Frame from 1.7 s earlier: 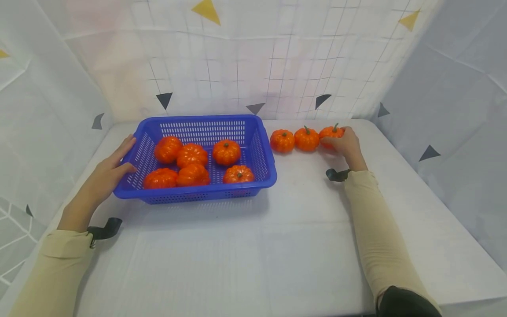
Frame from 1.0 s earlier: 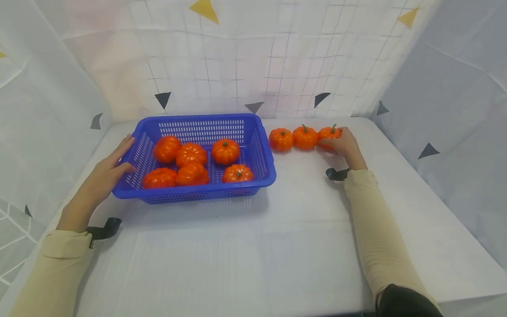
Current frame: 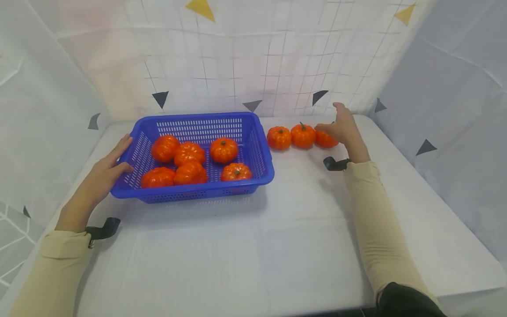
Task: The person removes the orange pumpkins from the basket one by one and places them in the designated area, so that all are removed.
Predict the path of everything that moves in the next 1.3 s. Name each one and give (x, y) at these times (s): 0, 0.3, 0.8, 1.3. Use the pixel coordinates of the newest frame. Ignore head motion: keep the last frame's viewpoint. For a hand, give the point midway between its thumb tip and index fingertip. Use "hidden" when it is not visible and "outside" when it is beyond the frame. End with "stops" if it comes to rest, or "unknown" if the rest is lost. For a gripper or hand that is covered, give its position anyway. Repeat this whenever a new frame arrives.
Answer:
right hand: (331, 115) (321, 109) (288, 104) unknown

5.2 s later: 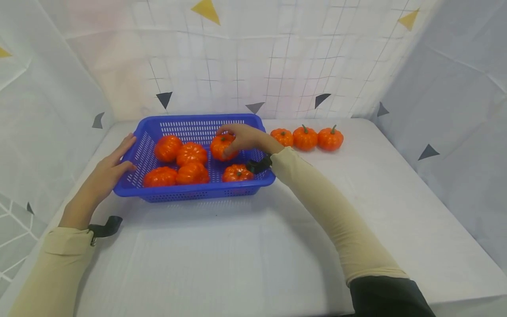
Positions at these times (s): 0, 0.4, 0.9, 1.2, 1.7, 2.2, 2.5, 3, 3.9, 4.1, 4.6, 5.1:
small orange pumpkin: (224, 147) (223, 144) (221, 140) (220, 138) (222, 133) (230, 130) (236, 130) (250, 131) (276, 132) (280, 134) (285, 141) (286, 150)
right hand: (224, 146) (222, 143) (221, 138) (220, 137) (223, 131) (229, 128) (236, 127) (251, 127) (278, 129) (282, 131) (288, 140) (288, 149)

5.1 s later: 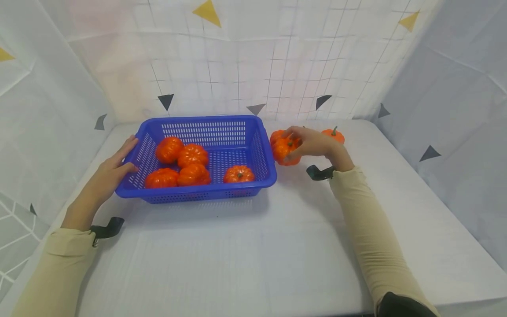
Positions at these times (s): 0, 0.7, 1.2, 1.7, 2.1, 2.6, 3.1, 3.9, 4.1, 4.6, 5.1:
right hand: (289, 150) (290, 155) (290, 158) (290, 158) (290, 159) (291, 152) (282, 140) (254, 158) (248, 163) (243, 175) (240, 174)

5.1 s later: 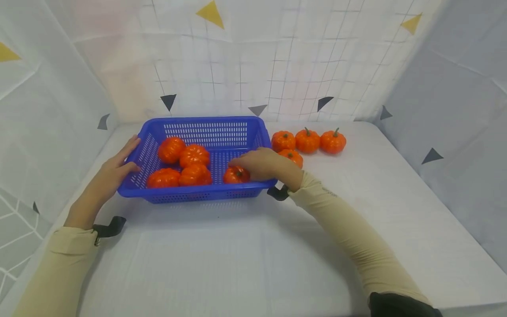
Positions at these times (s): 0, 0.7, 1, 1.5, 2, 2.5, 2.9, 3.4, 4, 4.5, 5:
small orange pumpkin: (237, 174) (233, 170) (232, 168) (233, 161) (235, 159) (237, 158) (239, 156) (249, 153) (259, 149) (271, 146) (279, 147)
right hand: (241, 174) (236, 171) (236, 170) (236, 163) (238, 161) (239, 159) (241, 157) (250, 154) (262, 150) (274, 147) (284, 148)

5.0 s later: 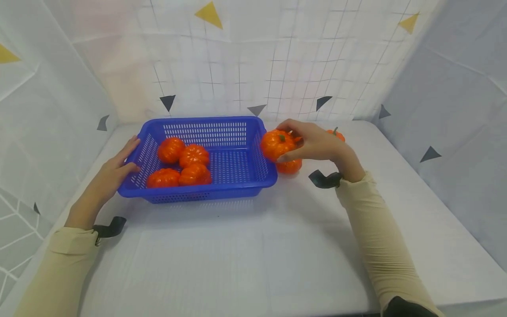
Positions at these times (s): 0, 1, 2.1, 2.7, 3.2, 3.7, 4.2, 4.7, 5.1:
small orange pumpkin: (278, 146) (299, 146) (310, 148) (315, 153) (316, 156) (316, 158) stops
right hand: (283, 147) (303, 148) (315, 149) (320, 153) (321, 156) (321, 158) (319, 160) (319, 159) (320, 155)

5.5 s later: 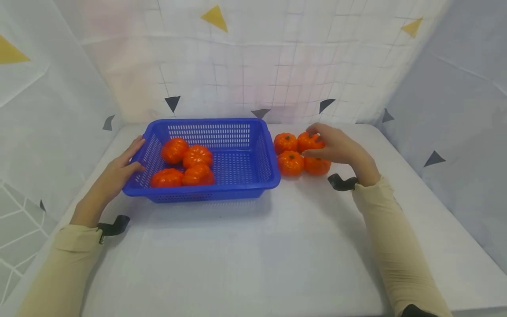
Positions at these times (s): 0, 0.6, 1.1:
right hand: (310, 145) (271, 133) unknown

